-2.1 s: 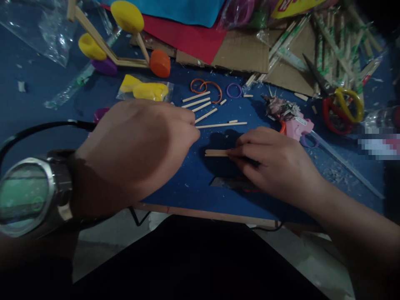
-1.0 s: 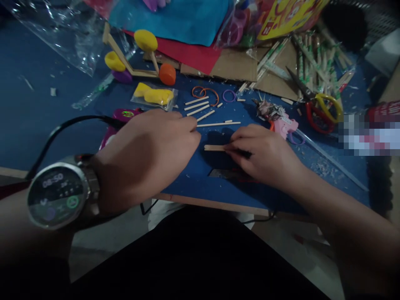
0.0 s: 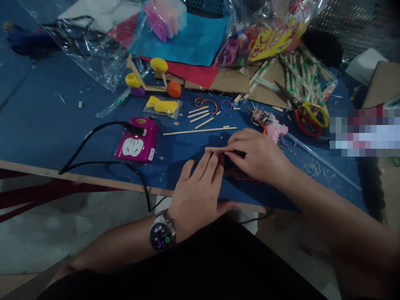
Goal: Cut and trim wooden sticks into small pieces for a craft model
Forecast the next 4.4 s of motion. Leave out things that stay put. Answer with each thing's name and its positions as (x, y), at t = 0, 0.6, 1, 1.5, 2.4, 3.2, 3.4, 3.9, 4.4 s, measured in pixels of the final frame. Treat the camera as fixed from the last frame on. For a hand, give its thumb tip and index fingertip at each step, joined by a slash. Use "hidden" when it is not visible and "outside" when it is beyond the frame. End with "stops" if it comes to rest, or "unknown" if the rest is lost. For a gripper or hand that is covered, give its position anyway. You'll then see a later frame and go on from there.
red and black utility knife: (241, 176) (241, 176) (241, 176) (269, 194) hidden (306, 152) (310, 155) (302, 167) (248, 169)
thin wooden stick: (225, 151) (230, 152) (230, 152) (230, 152) (230, 152) (233, 165) (232, 166) (254, 165) (226, 159)
left hand: (242, 199)/(223, 157) (245, 199)/(225, 156) (247, 203)/(225, 152) (248, 208)/(224, 152) (241, 193)/(225, 156) (227, 164)/(224, 163) (226, 165)/(223, 168) (244, 166)/(245, 165) (202, 157)/(205, 146)
right hand: (228, 151)/(221, 153) (242, 140)/(234, 138) (244, 180)/(242, 173) (264, 194)/(262, 194) unknown

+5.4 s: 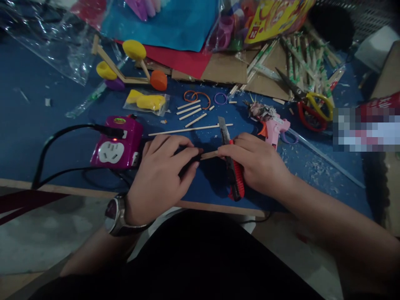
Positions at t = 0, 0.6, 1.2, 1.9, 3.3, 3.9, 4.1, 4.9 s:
red and black utility knife: (232, 163) (230, 168) (229, 167) (229, 168) (289, 179) (252, 170) (246, 168) (241, 176)
thin wooden stick: (222, 155) (222, 161) stops
left hand: (195, 161)/(200, 152) (192, 170)/(196, 159) (194, 171)/(198, 159) (193, 170)/(195, 153) (231, 204)/(227, 172) stops
right hand: (232, 153)/(216, 156) (230, 160)/(214, 164) (231, 159)/(214, 163) (232, 159)/(214, 165) (244, 162)/(248, 154) unknown

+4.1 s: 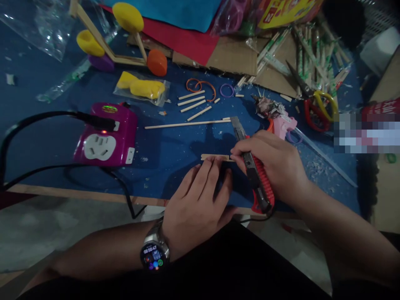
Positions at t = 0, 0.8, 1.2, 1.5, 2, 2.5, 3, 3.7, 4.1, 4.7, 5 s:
red and black utility knife: (253, 168) (248, 176) (253, 173) (305, 212) (290, 205) (277, 215) (275, 214) (284, 214) (274, 217) (267, 225) (260, 223)
left hand: (237, 203)/(230, 170) (237, 204)/(230, 169) (236, 203)/(230, 170) (237, 203)/(231, 170) (238, 203)/(226, 166) (239, 203)/(226, 164) (239, 202)/(227, 165) (239, 203)/(227, 165) (238, 201)/(226, 163) (230, 195)/(226, 162) (230, 195)/(226, 163)
right hand: (237, 154)/(235, 157) (232, 165)/(228, 164) (232, 165)/(232, 162) (251, 183)/(247, 175) (244, 178)/(239, 175) (239, 186)/(235, 182) (237, 183)/(236, 182) (241, 177)/(237, 181) (237, 181)/(237, 187) (227, 189)/(234, 193) (227, 191)/(235, 198)

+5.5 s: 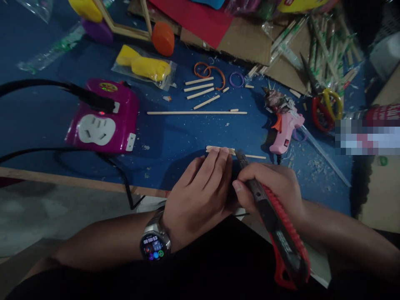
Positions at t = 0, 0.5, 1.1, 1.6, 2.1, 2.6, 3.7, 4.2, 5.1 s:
red and black utility knife: (274, 217) (264, 215) (257, 215) (263, 220) (295, 220) (274, 202) (247, 195) (244, 196) (241, 193)
right hand: (236, 180)/(244, 190) (235, 182)/(242, 193) (234, 184)/(238, 196) (236, 182)/(242, 193) (254, 187)/(259, 184) (298, 202)/(278, 186) (245, 193)/(240, 155) (240, 192)/(234, 153) (238, 189)/(231, 152)

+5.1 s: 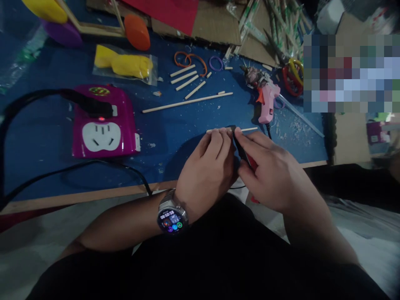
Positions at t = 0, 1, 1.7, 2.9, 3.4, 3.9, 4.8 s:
red and black utility knife: (246, 162) (245, 161) (242, 160) (261, 130) (241, 139) stops
left hand: (235, 164)/(235, 131) (232, 163)/(235, 132) (231, 162)/(236, 132) (237, 169)/(231, 132) (237, 170)/(229, 142) (236, 169)/(229, 143) (237, 168)/(229, 140)
right hand: (243, 160)/(228, 131) (243, 162)/(229, 132) (242, 163)/(231, 134) (255, 138)/(250, 126) (240, 147)/(229, 131) (240, 150)/(226, 133) (241, 149)/(229, 131)

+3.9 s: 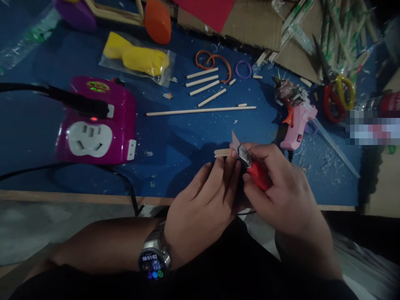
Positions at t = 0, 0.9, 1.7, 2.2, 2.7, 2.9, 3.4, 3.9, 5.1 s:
red and black utility knife: (254, 169) (255, 168) (260, 184) (261, 189) (262, 194) (263, 196) stops
left hand: (241, 198)/(239, 166) (242, 197)/(240, 162) (242, 196)/(241, 159) (235, 191)/(242, 157) (237, 192)/(243, 157) (236, 191)/(242, 157) (237, 193)/(242, 157) stops
right hand: (250, 177)/(238, 155) (252, 177)/(242, 155) (263, 188)/(253, 151) unknown

